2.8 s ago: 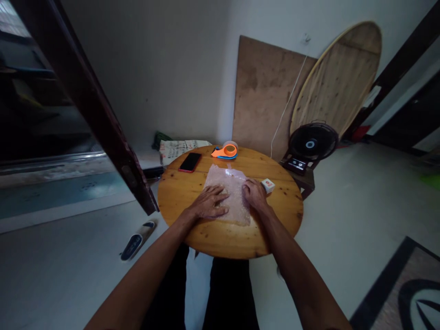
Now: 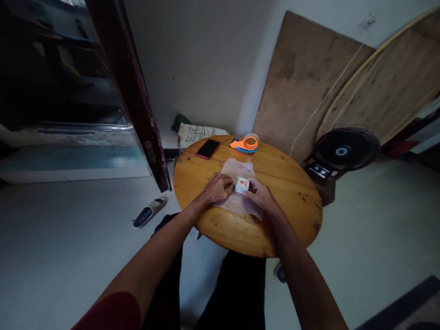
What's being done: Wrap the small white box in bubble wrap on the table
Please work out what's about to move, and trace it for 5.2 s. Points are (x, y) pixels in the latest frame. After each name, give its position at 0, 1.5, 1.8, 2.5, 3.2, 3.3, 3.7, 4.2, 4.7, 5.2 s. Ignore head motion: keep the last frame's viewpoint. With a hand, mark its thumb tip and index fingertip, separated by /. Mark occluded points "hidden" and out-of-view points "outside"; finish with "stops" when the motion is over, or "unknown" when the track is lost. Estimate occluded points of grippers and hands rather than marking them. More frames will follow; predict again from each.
sheet of bubble wrap: (239, 191) (239, 191) (239, 191) (241, 189) (243, 182) (244, 180) (250, 178) (246, 177) stops
left hand: (234, 188)/(235, 185) (228, 187)/(234, 184) (227, 185)/(234, 180) (228, 199)/(234, 195) (235, 201)/(233, 203) (236, 196)/(235, 198) (240, 176)/(240, 177) (241, 179)/(241, 178) stops

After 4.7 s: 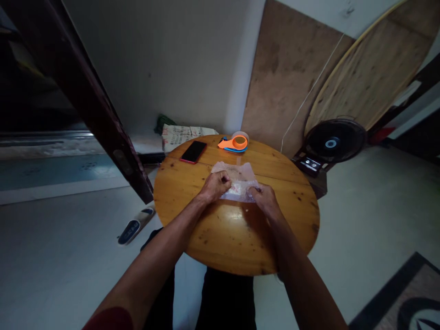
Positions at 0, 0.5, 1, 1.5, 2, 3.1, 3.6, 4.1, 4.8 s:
sheet of bubble wrap: (235, 182) (235, 183) (231, 182) (226, 182) (228, 182) (240, 185) stops
left hand: (230, 183)/(228, 185) (231, 185)/(230, 183) (232, 184)/(233, 183) (216, 180)/(214, 179) (216, 190)/(209, 189) (233, 194)/(234, 198) (235, 194)/(239, 190) stops
right hand: (250, 188)/(249, 194) (250, 189)/(251, 188) (235, 192)/(233, 189) (234, 193)/(232, 188) (234, 193)/(229, 186) (247, 193)/(243, 179) (254, 187)/(253, 183) (247, 187)/(247, 185) (251, 190)/(251, 194)

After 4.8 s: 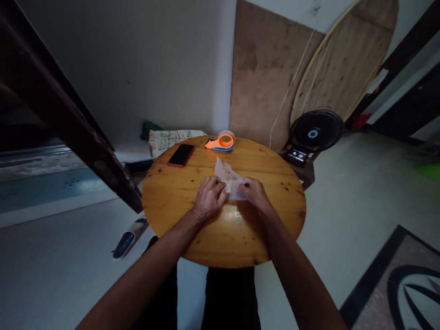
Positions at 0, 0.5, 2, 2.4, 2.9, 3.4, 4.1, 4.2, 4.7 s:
left hand: (224, 190)/(227, 187) (225, 191)/(228, 187) (228, 189)/(225, 183) (221, 192)/(226, 187) (228, 197)/(231, 192) (228, 196)/(231, 192) (228, 196)/(234, 188) (229, 197)/(236, 186) (229, 197)/(235, 191)
right hand: (240, 186)/(241, 189) (240, 184)/(243, 174) (233, 188)/(229, 175) (239, 182)/(238, 179) (234, 185)/(233, 186) (232, 182)/(229, 179) (238, 173)/(236, 169) (236, 175)/(235, 174) (240, 172)/(242, 169)

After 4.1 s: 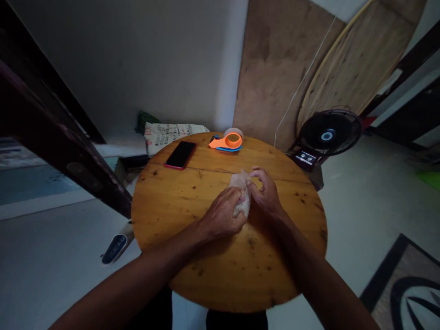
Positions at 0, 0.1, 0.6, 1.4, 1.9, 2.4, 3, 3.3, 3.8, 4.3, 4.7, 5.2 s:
sheet of bubble wrap: (241, 192) (240, 192) (241, 191) (238, 190) (238, 191) (242, 188) (238, 204) (234, 212) (233, 216) stops
left hand: (239, 213)/(247, 203) (239, 214)/(249, 201) (240, 214)/(247, 206) (241, 213)/(245, 206) (241, 212)/(246, 205) (242, 213)/(246, 204) (238, 212)/(229, 198) (236, 211)/(227, 187) (231, 215)/(235, 205) (225, 226)/(235, 197) (227, 222)/(237, 203) (225, 207)/(226, 206)
right hand: (250, 182)/(247, 176) (246, 184)/(245, 182) (251, 179)/(252, 175) (239, 178)/(244, 179) (238, 179)/(243, 181) (242, 178)/(246, 176) (242, 199)/(246, 199) (239, 215)/(239, 213) (240, 226)/(236, 225) (237, 230)/(228, 224) (238, 231)/(230, 223) (233, 220)/(235, 214)

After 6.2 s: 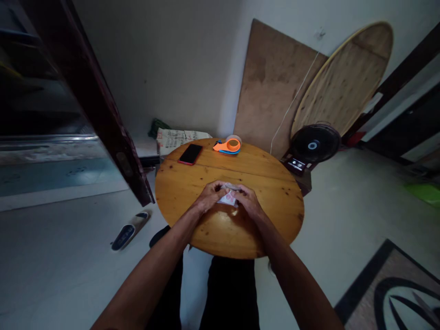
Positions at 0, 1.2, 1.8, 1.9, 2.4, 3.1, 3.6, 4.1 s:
small white box: (229, 197) (231, 197) (230, 196) (230, 196) (228, 193) (232, 189) stops
left hand: (232, 190)/(230, 188) (233, 191)/(230, 189) (231, 189)/(229, 189) (230, 188)/(229, 189) (224, 184)/(226, 184) (229, 191)/(230, 181) stops
right hand: (233, 193)/(231, 189) (237, 187)/(233, 188) (235, 192)/(231, 190) (235, 193)/(230, 191) (232, 199)/(229, 188) (234, 194)/(234, 185) (234, 193)/(236, 182) (242, 179)/(242, 175)

